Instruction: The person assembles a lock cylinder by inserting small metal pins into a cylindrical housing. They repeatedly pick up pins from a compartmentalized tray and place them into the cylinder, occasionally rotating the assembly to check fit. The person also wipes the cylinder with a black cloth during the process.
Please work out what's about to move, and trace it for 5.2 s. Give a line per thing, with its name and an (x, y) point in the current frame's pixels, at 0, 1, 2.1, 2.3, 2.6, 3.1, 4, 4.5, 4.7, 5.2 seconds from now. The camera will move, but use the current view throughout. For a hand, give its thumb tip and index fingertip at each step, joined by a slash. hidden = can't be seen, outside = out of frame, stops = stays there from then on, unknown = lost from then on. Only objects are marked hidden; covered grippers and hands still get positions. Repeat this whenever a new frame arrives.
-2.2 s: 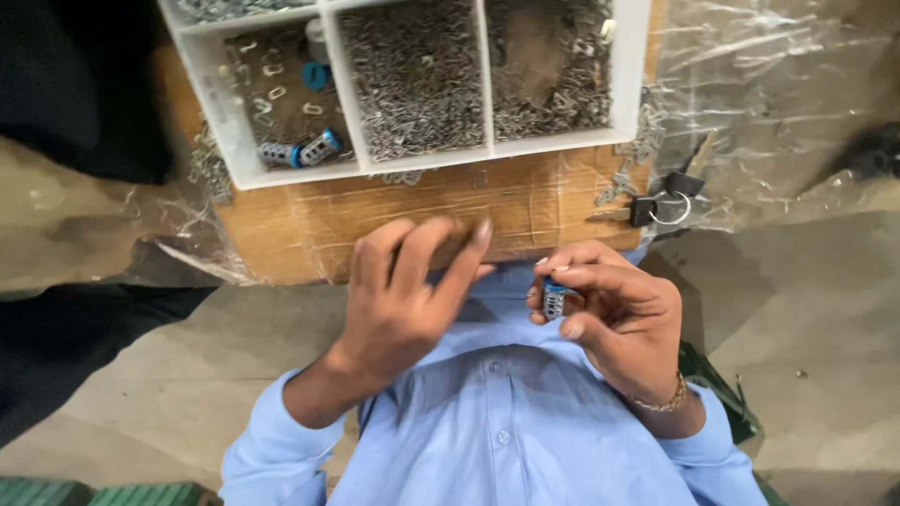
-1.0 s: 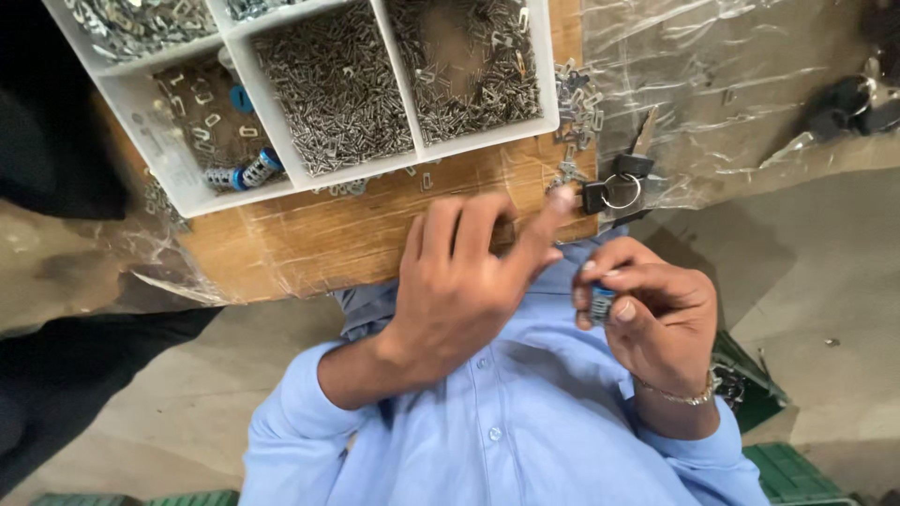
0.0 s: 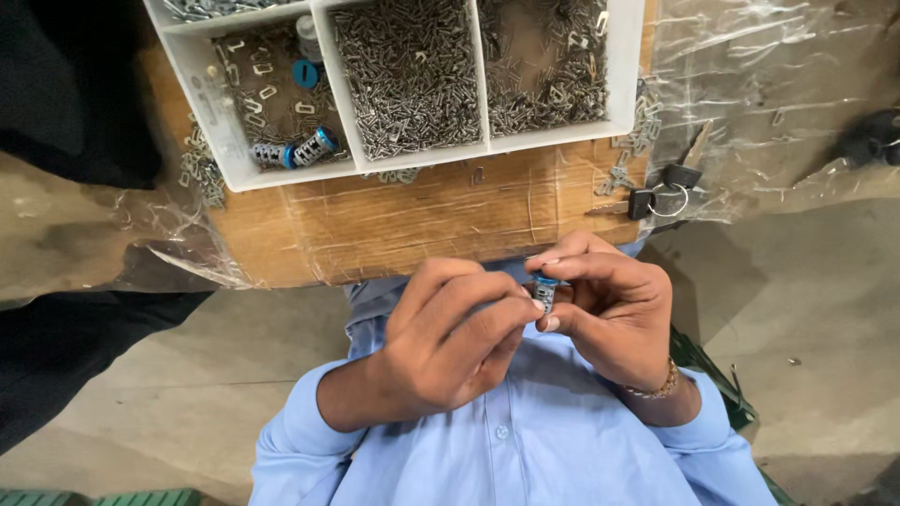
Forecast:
blue-capped lock cylinder: (544, 294) (565, 293) (520, 326) (644, 305) (700, 291) (611, 282) (744, 268) (480, 308) (466, 309) (485, 352)
black-headed keys on a ring: (661, 194) (661, 194) (661, 194) (661, 194) (661, 194) (661, 194) (683, 186) (389, 314) (434, 323) (482, 367)
left hand: (523, 307)/(526, 301) (452, 285)/(464, 266) (523, 347)/(509, 316) (600, 287)/(605, 256) (639, 243)/(657, 195) (599, 317)/(624, 296) (657, 216)/(684, 180) (389, 314)/(356, 301) (419, 324)/(398, 303) (471, 366)/(469, 344)
right hand: (545, 316)/(548, 272) (588, 295)/(573, 275) (537, 322)/(528, 309) (658, 314)/(654, 292) (725, 298)/(720, 279) (629, 295)/(624, 275) (763, 272)/(758, 250) (502, 299)/(504, 247) (484, 302)/(489, 250) (483, 332)/(490, 271)

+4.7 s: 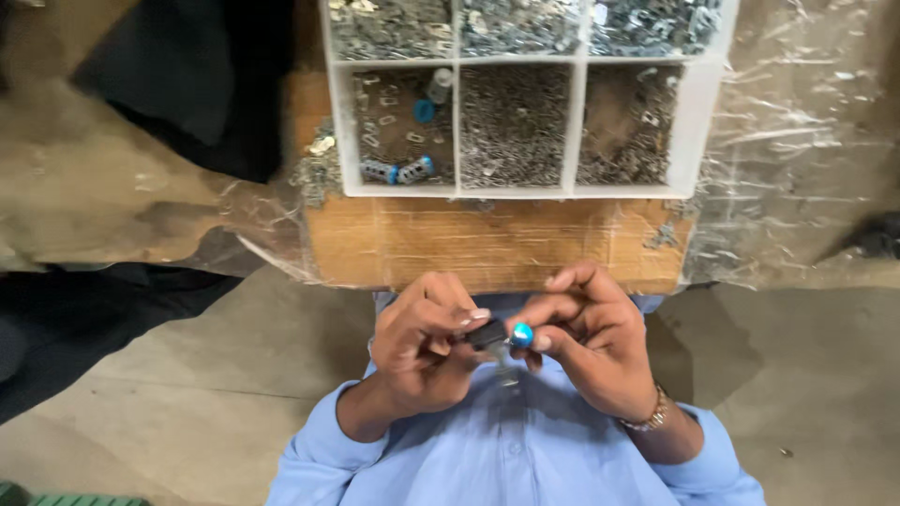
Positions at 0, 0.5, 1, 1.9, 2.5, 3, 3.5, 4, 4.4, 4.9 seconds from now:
blue-capped lock cylinder: (522, 336) (546, 375) (727, 128) hidden hidden hidden hidden hidden hidden hidden
black-headed keys on a ring: (491, 344) (529, 394) hidden hidden hidden hidden hidden hidden hidden hidden
blue-capped lock cylinder: (440, 86) (440, 86) (490, 85) (580, 82) (584, 81) (569, 113) (566, 108) (579, 78) (564, 104) (556, 113)
left hand: (490, 340)/(477, 318) (541, 382)/(546, 361) (463, 74)/(456, 51) (540, 101)/(538, 75) (554, 86)/(560, 61) (558, 94)/(543, 69) (546, 108)/(528, 101) (535, 76)/(526, 72) (564, 83)/(553, 73) (548, 96)/(542, 78)
right hand: (540, 332)/(550, 287) (536, 360)/(549, 306) (687, 131)/(704, 78) (582, 94)/(604, 32) (582, 91)/(621, 28) (571, 111)/(612, 73) (568, 103)/(603, 65) (580, 89)/(614, 20) (574, 106)/(603, 62) (570, 110)/(596, 77)

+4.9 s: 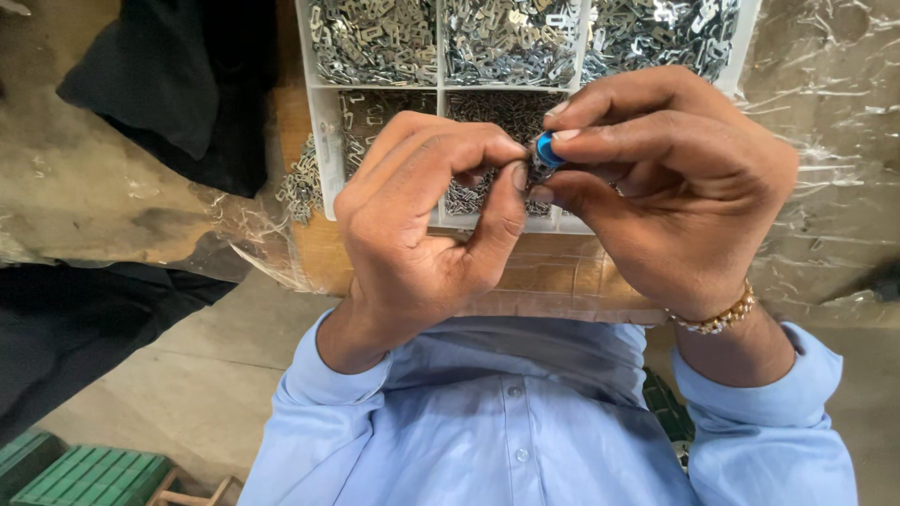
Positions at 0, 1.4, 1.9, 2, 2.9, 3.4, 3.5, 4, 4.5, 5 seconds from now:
blue-capped lock cylinder: (544, 157) (560, 140) (551, 154) (540, 158) (576, 127) (574, 136) (574, 138) (564, 147) (547, 161) (570, 137)
left hand: (518, 164)/(508, 151) (530, 168)/(517, 148) (529, 172)/(503, 154) (535, 174)/(501, 147) (523, 177)/(519, 156) (547, 157)/(534, 144) (547, 157)/(539, 145) (536, 168)/(529, 152) (538, 182)/(519, 155) (533, 159)/(520, 146)
right hand: (548, 170)/(573, 142) (557, 158)/(588, 113) (538, 182)/(568, 147) (535, 185)/(557, 150) (566, 148)/(608, 104) (558, 154)/(605, 114) (557, 154)/(605, 119) (552, 164)/(594, 132) (549, 175)/(575, 148) (563, 153)/(604, 111)

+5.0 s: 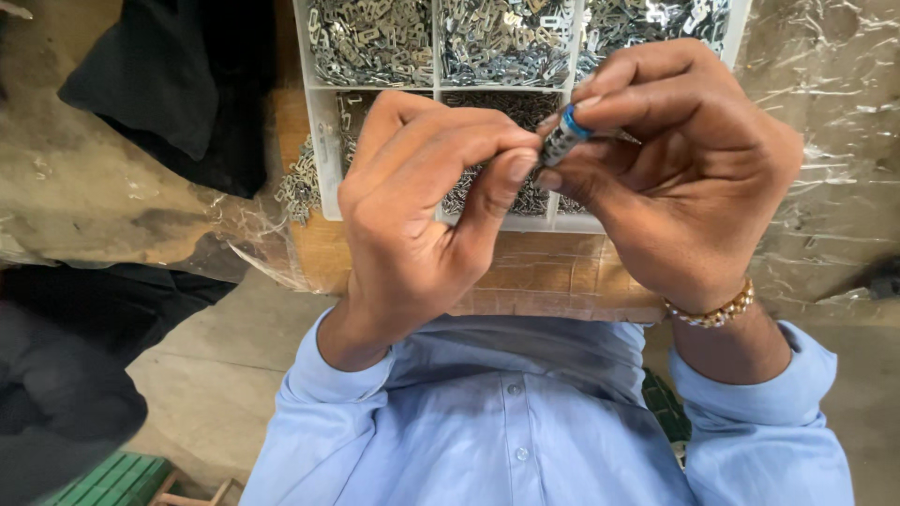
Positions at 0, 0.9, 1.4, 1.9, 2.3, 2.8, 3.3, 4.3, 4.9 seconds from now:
blue-capped lock cylinder: (564, 136) (569, 124) (734, 389) (622, 379) (779, 386) (738, 307) (650, 352) (474, 359) (521, 358)
black-headed keys on a ring: hidden hidden hidden hidden (695, 359) (656, 290) stops
left hand: (528, 158)/(514, 145) (472, 193)/(452, 178) outside (794, 215)/(824, 219) (670, 370)/(680, 359) (549, 323)/(571, 309) (477, 308)/(484, 288) (383, 289)/(389, 285) (440, 312)/(417, 275)
right hand: (558, 152)/(597, 110) (560, 146)/(596, 91) (714, 403)/(757, 391) (613, 396)/(642, 379) (743, 391)/(802, 384) (708, 318)/(764, 304) (630, 371)/(675, 344) (474, 379)/(479, 351) (514, 381)/(525, 348)

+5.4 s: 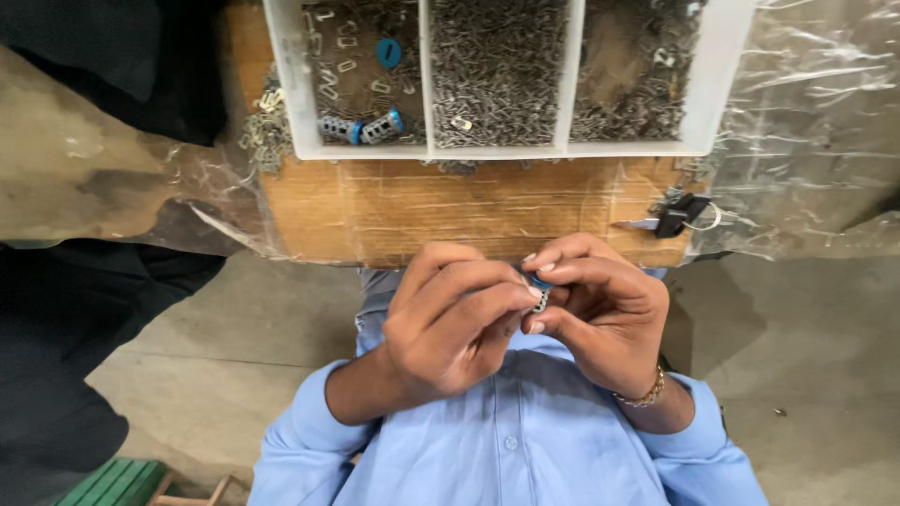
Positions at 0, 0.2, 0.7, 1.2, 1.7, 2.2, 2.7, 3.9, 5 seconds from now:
blue-capped lock cylinder: (539, 292) (537, 304) (522, 317) (571, 315) (559, 301) (565, 308) (572, 324) (671, 326) (558, 301)
left hand: (522, 297)/(519, 290) (519, 310)/(530, 296) (506, 324)/(494, 298) (523, 264)/(525, 203) (497, 307)/(516, 297) (555, 314)/(573, 301) (579, 333)/(584, 316) (614, 264)/(633, 188) (537, 303)/(547, 294)
right hand: (531, 316)/(542, 274) (533, 324)/(541, 282) (517, 339)/(518, 293) (563, 341)/(580, 299) (551, 328)/(573, 283) (557, 336)/(579, 291) (561, 358)/(581, 308) (660, 362)/(690, 309) (552, 322)/(568, 279)

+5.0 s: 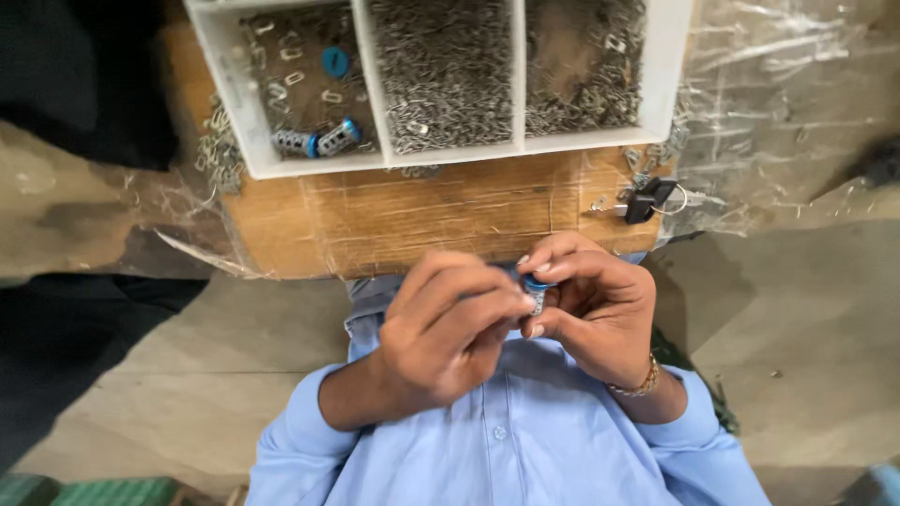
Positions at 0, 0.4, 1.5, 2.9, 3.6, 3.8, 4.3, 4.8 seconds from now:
blue-capped lock cylinder: (534, 295) (483, 354) (493, 291) (497, 302) (519, 315) (524, 305) (513, 310) (513, 296)
left hand: (510, 301)/(516, 293) (477, 357)/(466, 317) (481, 307)/(474, 298) (491, 319)/(484, 307) (454, 250)/(431, 205) (446, 255)/(427, 213) (442, 276)/(437, 237) (502, 314)/(491, 303)
right hand: (531, 317)/(543, 272) (499, 361)/(493, 326) (494, 319)/(499, 274) (500, 330)/(508, 287) (514, 338)/(524, 296) (519, 333)/(525, 289) (509, 339)/(516, 291) (509, 317)/(516, 276)

